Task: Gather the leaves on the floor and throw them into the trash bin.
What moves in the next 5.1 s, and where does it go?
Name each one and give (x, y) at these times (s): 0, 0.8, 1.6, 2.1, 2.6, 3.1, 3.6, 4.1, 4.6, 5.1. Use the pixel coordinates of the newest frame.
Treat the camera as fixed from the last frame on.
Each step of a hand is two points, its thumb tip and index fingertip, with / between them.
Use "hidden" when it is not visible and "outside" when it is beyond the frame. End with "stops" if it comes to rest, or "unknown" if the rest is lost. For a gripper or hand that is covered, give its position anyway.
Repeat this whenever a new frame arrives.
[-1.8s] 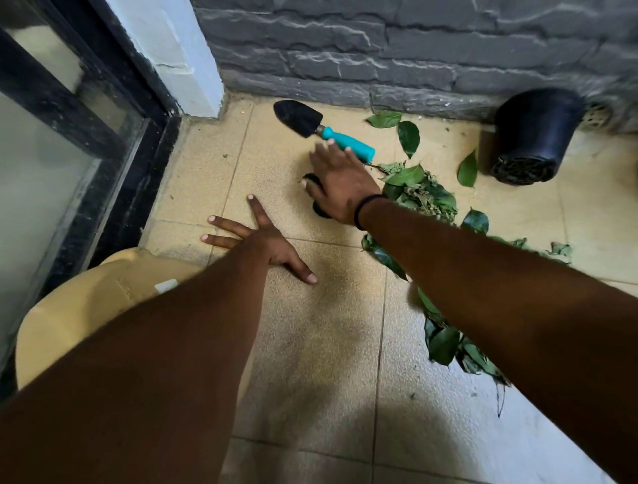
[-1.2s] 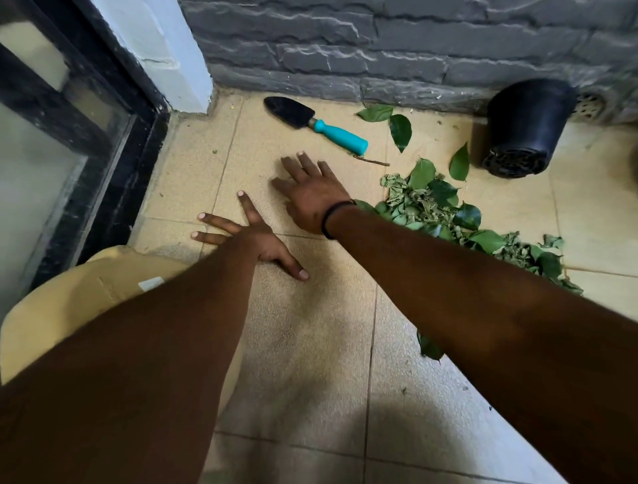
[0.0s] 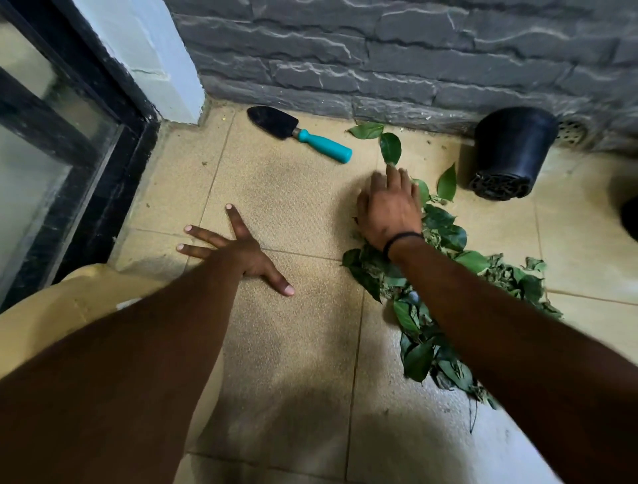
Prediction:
bunch of green leaves: (434, 299) (427, 297) (435, 299) (421, 297) (435, 305) (449, 307) (454, 320) (462, 342) (513, 357) (491, 367)
right hand: (366, 194)/(379, 178) (373, 171)/(394, 159) (353, 148)/(353, 134) (373, 175)/(385, 176) (392, 192)/(413, 179) (404, 219)/(417, 216) (362, 248)/(365, 221) (348, 262)/(351, 226) (390, 327)/(382, 303) (383, 265)/(382, 251)

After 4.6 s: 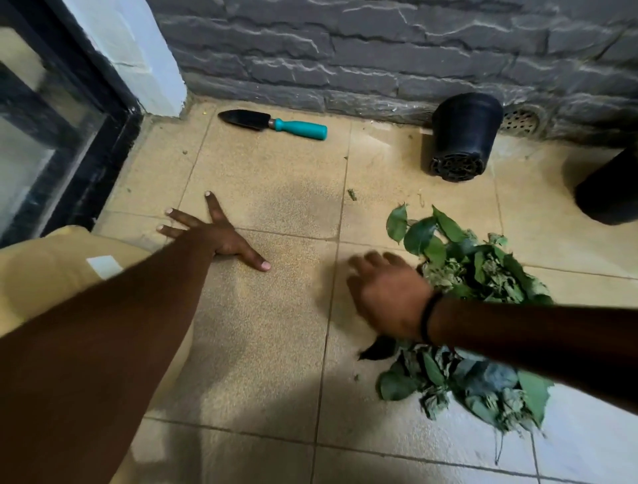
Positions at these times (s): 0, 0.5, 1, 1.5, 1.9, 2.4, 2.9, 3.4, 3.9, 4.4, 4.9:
bunch of green leaves: (469, 314) (452, 328) (461, 333) (471, 360) (467, 360) (474, 350) (480, 361) (484, 371) (556, 403) (567, 374) (578, 370)
left hand: (270, 269)/(208, 193) (268, 269)/(206, 193) (266, 268)/(203, 193) (258, 265)/(207, 191) (408, 308)/(398, 202) (411, 305)/(405, 201) (412, 307)/(411, 201) (406, 287)/(387, 250) (391, 266)/(379, 241) (355, 262)/(342, 235) (353, 263)/(341, 236)
right hand: (357, 296)/(351, 275) (353, 243)/(352, 230) (371, 213)/(386, 195) (435, 276)/(433, 255) (458, 276)/(463, 271) (472, 209)/(480, 189) (494, 247)/(487, 237) (555, 281)/(532, 271) (462, 306)/(475, 271) (432, 326)/(440, 290) (468, 297)/(479, 268)

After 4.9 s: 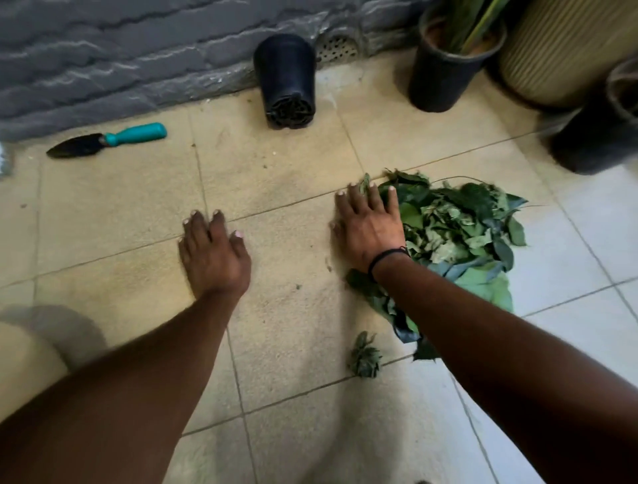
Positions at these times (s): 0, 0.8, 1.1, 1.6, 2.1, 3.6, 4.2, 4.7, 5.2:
bunch of green leaves: (444, 245) (463, 252) (441, 266) (444, 278) (444, 285) (616, 289) hidden hidden hidden
left hand: (234, 238)/(214, 219) (294, 225)/(279, 200) (294, 228)/(280, 203) (294, 226)/(279, 203) (293, 225)/(278, 202) (561, 248)/(558, 247) unknown
right hand: (342, 224)/(347, 194) (401, 243)/(406, 207) (413, 180)/(427, 156) (396, 190)/(404, 175) (412, 248)/(402, 231) (602, 277)/(572, 259) unknown

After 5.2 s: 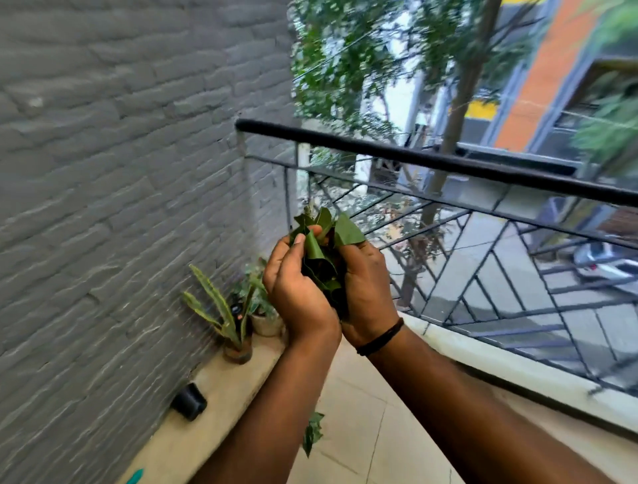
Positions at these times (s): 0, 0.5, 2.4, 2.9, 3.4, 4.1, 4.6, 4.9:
bunch of green leaves: (325, 254) outside hidden outside outside stops
left hand: (315, 239)/(331, 224) outside unknown
right hand: (338, 241)/(324, 231) outside unknown

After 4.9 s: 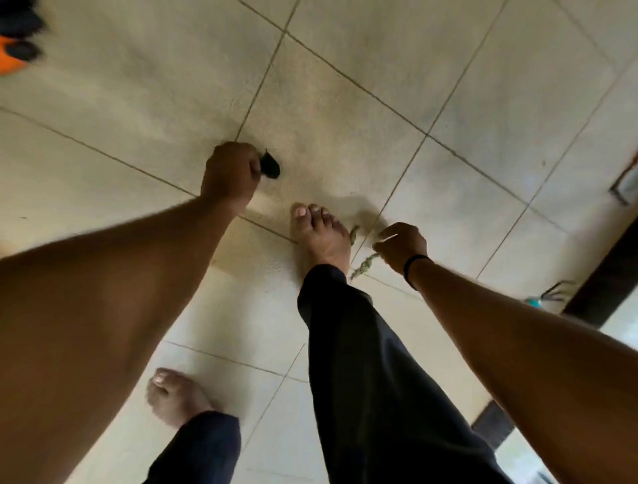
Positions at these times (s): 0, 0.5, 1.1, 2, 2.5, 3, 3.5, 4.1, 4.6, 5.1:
single dark green leaf: (269, 166) (306, 268) (281, 271) outside hidden hidden hidden hidden hidden hidden
small dried leaf sprig: (363, 266) (371, 264) (326, 244) outside hidden hidden hidden hidden hidden hidden
left hand: (258, 174)/(255, 168) (299, 289)/(294, 288) (276, 298)/(273, 301) outside outside outside outside unknown
right hand: (368, 251)/(375, 245) (355, 272)/(380, 277) (299, 284)/(305, 276) outside outside outside outside unknown

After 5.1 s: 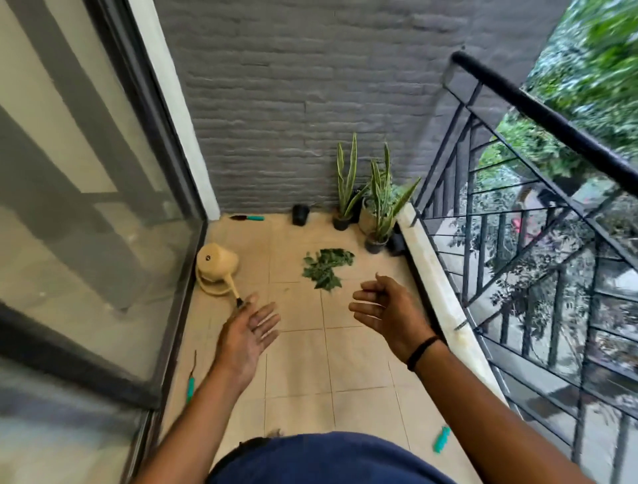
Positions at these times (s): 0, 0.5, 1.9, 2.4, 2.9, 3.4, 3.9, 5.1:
bunch of green and dried leaves: (326, 267) (326, 267) (326, 267) (324, 265) (326, 255) (326, 258) (330, 264) (343, 153)
left hand: (255, 300)/(261, 292) (301, 225)/(303, 221) (324, 244)/(325, 245) (327, 268)/(316, 271) (329, 253)/(328, 252) (330, 255)/(326, 253) (324, 265)/(316, 255) (337, 141)/(338, 142)
right hand: (372, 274)/(357, 286) (372, 198)/(361, 204) (332, 235)/(341, 242) (333, 256)/(338, 250) (328, 248)/(328, 251) (329, 257)/(331, 256) (341, 257)/(340, 256) (352, 149)/(350, 147)

